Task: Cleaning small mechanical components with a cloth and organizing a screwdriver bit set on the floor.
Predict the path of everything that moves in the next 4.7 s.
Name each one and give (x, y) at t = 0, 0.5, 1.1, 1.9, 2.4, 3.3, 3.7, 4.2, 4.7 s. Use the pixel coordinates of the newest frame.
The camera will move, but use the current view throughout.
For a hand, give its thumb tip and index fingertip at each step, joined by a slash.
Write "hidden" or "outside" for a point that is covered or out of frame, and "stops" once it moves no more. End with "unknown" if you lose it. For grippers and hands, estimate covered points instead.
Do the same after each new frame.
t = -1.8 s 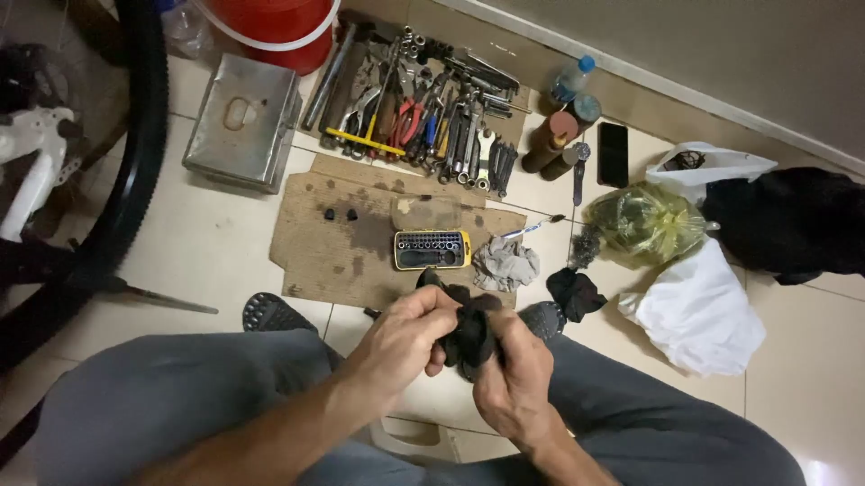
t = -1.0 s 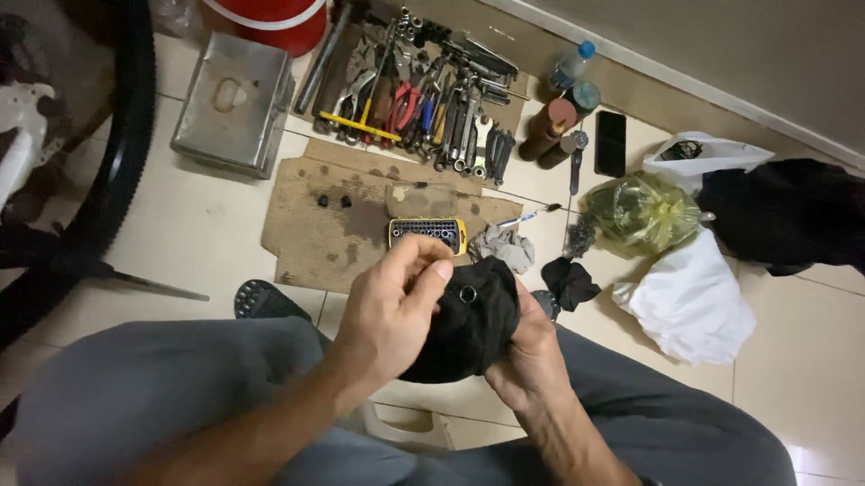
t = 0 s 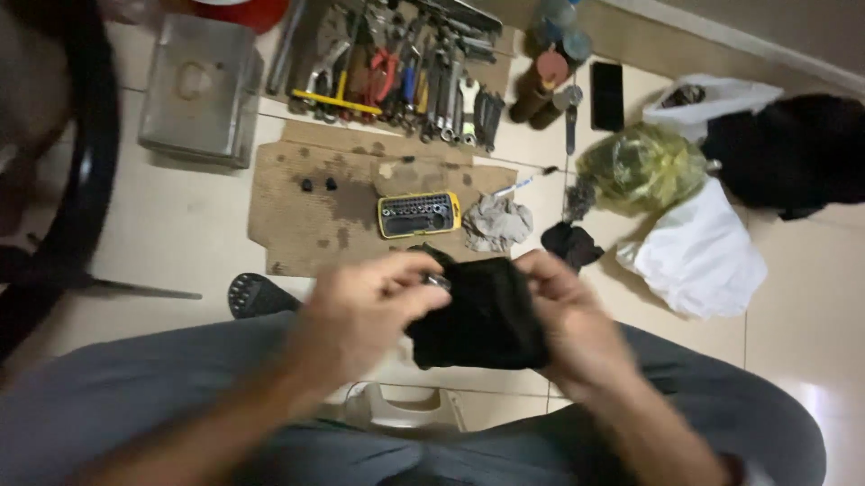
black cleaning cloth: (476, 313) (561, 276) (511, 289) (507, 287) (507, 285) (517, 284) stops
small chrome socket: (437, 281) hidden hidden hidden hidden (446, 208) stops
left hand: (441, 291)/(447, 272) (422, 214)/(426, 203) (448, 215)/(446, 206) (448, 207)/(442, 205) (441, 203)/(434, 204) (438, 220)/(432, 206) (440, 219)/(429, 209) (440, 216)/(430, 208) (433, 220)/(434, 205)
right hand: (513, 290)/(514, 279) (630, 247)/(614, 222) (488, 294)/(483, 291) (487, 291)/(483, 290) (485, 290)/(481, 289) (459, 236)/(463, 205) (448, 229)/(458, 201) stops

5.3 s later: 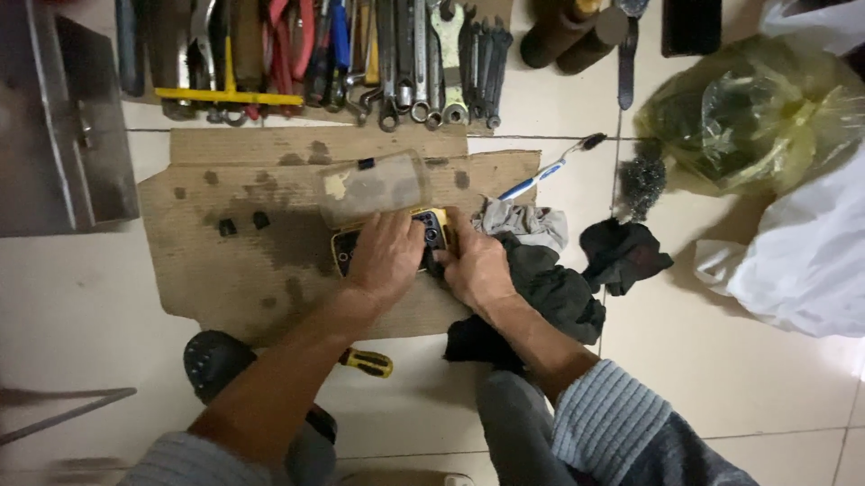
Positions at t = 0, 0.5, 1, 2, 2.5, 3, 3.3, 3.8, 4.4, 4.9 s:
thin dark metal tool: hidden hidden hidden hidden outside (424, 240) (437, 262) (425, 252) (422, 241) (445, 243)
left hand: (419, 234)/(413, 237) (423, 243)/(412, 233) (423, 240)/(416, 232) (418, 228)/(414, 236) (411, 225)/(408, 232) (385, 272)/(387, 236) (366, 298)/(361, 246) (403, 280)/(397, 220) (405, 276)/(408, 222) (410, 274)/(416, 227)
right hand: (435, 256)/(447, 209) (435, 256)/(448, 212) (442, 263)/(447, 229) outside outside (447, 238)/(445, 238) (450, 265)/(446, 258) (428, 251)/(427, 254) (425, 240)/(422, 250) (447, 244)/(448, 245)

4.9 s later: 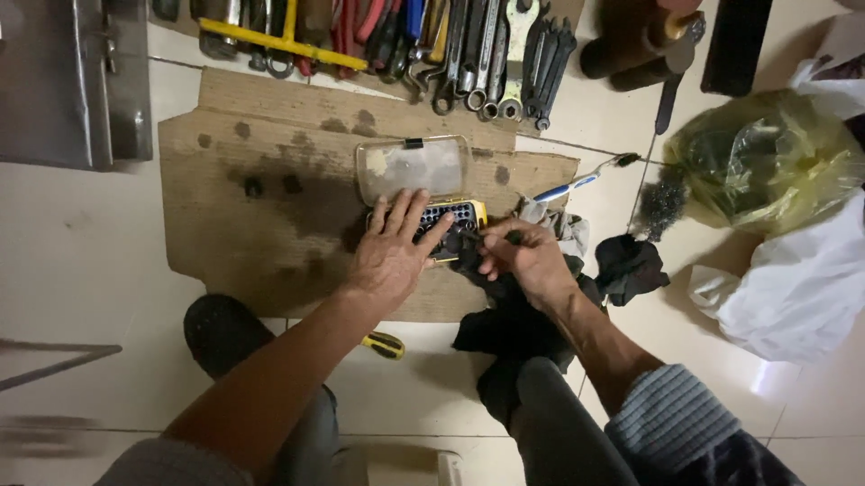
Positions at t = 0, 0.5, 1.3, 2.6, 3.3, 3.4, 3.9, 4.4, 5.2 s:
black cleaning cloth: (514, 317) (514, 317) (551, 298) (504, 265) (534, 331) (533, 305) (516, 270) (499, 263) (494, 325)
small chrome socket: hidden (459, 238) hidden hidden (537, 300) (533, 280) (543, 289) (531, 305) (514, 326)
left hand: (436, 260)/(454, 215) (457, 266)/(464, 221) (408, 233)/(407, 214) (519, 290)/(514, 313) (545, 308)/(536, 300) (539, 290)/(531, 282) (550, 287)/(546, 268) (543, 296)/(530, 298) (499, 329)/(500, 321)
right hand: (487, 237)/(485, 237) (489, 251)/(482, 246) (452, 306)/(463, 295) (551, 317)/(541, 290) (553, 275)/(548, 281) (566, 270)/(554, 271) (556, 285)/(553, 260) (542, 311)/(545, 292) (520, 336)/(515, 318)

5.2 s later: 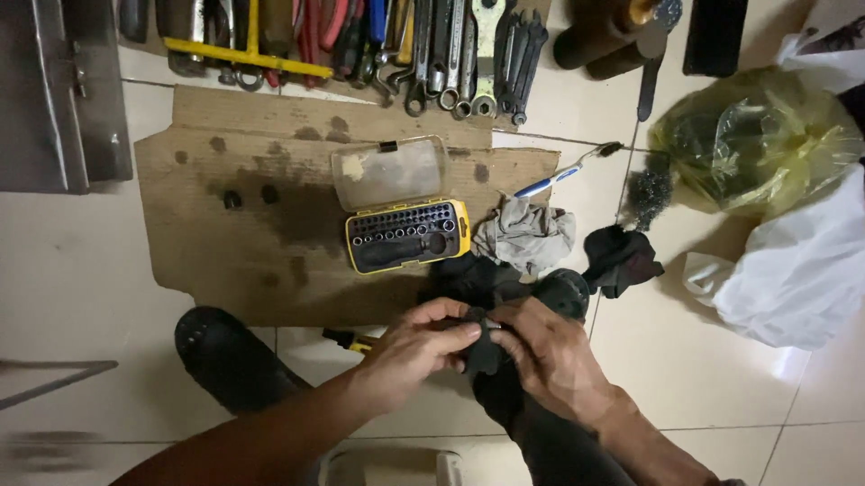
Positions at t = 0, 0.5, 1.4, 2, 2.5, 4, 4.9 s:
black cleaning cloth: (480, 324) (471, 323) (469, 322) (448, 338) (436, 320) stops
small chrome socket: (492, 325) (482, 320) (481, 315) (467, 304) (452, 250) hidden (435, 229)
left hand: (475, 329)/(478, 321) (472, 322)/(480, 323) (473, 309)/(475, 305) (455, 298)/(469, 305) (437, 280)/(438, 284) (431, 304)/(426, 306) (416, 295)/(411, 301)
right hand: (494, 335)/(489, 318) (486, 334)/(487, 331) (487, 326)/(488, 314) (468, 316)/(462, 299) (448, 258)/(450, 243) (429, 229)/(449, 225) (450, 246)/(465, 231)

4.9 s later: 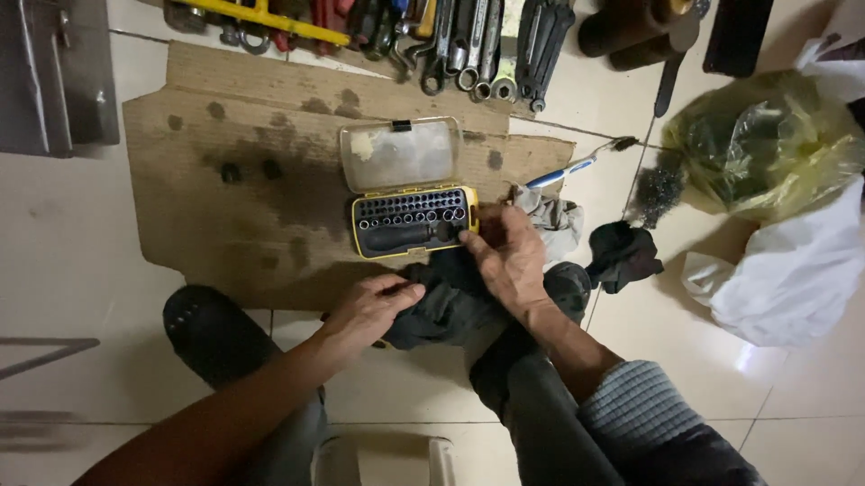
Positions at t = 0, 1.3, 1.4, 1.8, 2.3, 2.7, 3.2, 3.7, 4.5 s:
black cleaning cloth: (446, 304) (450, 302) (449, 302) (445, 300) (433, 292) (433, 292) (433, 292) (438, 292) (456, 295)
left hand: (425, 284)/(417, 288) (423, 285)/(413, 290) (420, 285)/(412, 289) (416, 284)/(406, 284) (407, 250)/(393, 199) (416, 244)/(411, 185) (414, 231)/(415, 181) (424, 265)/(418, 240) (434, 222)/(425, 226)
right hand: (461, 234)/(477, 220) (441, 218)/(477, 209) (439, 217)/(472, 207) (435, 221)/(475, 206) (434, 219)/(431, 210) (436, 221)/(432, 216) (434, 224)/(434, 217) (435, 299)/(446, 300) (511, 147)/(500, 137)

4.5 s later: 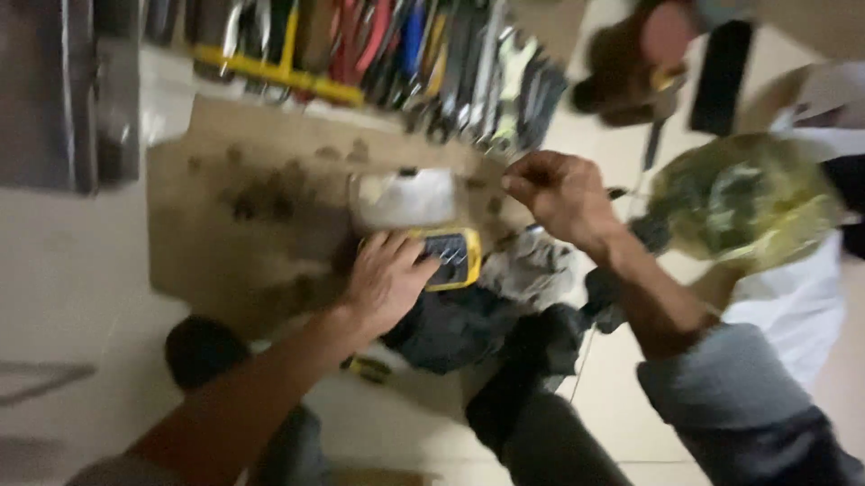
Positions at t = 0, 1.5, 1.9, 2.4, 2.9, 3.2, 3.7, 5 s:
small hex key: hidden outside outside (515, 125) (483, 295) (448, 288) (437, 280) hidden
left hand: (436, 264)/(427, 268) (435, 258)/(434, 256) (432, 255)/(432, 256) (432, 257)/(430, 255) (429, 274)/(430, 253) (428, 276)/(432, 252) (427, 280)/(428, 256) (424, 295)/(432, 246)
right hand: (511, 200)/(500, 188) (546, 18)/(544, 21) (557, 7)/outside outside (491, 305)/(482, 293) (452, 292)/(444, 292) (441, 277)/(435, 281) (438, 259)/(443, 254)

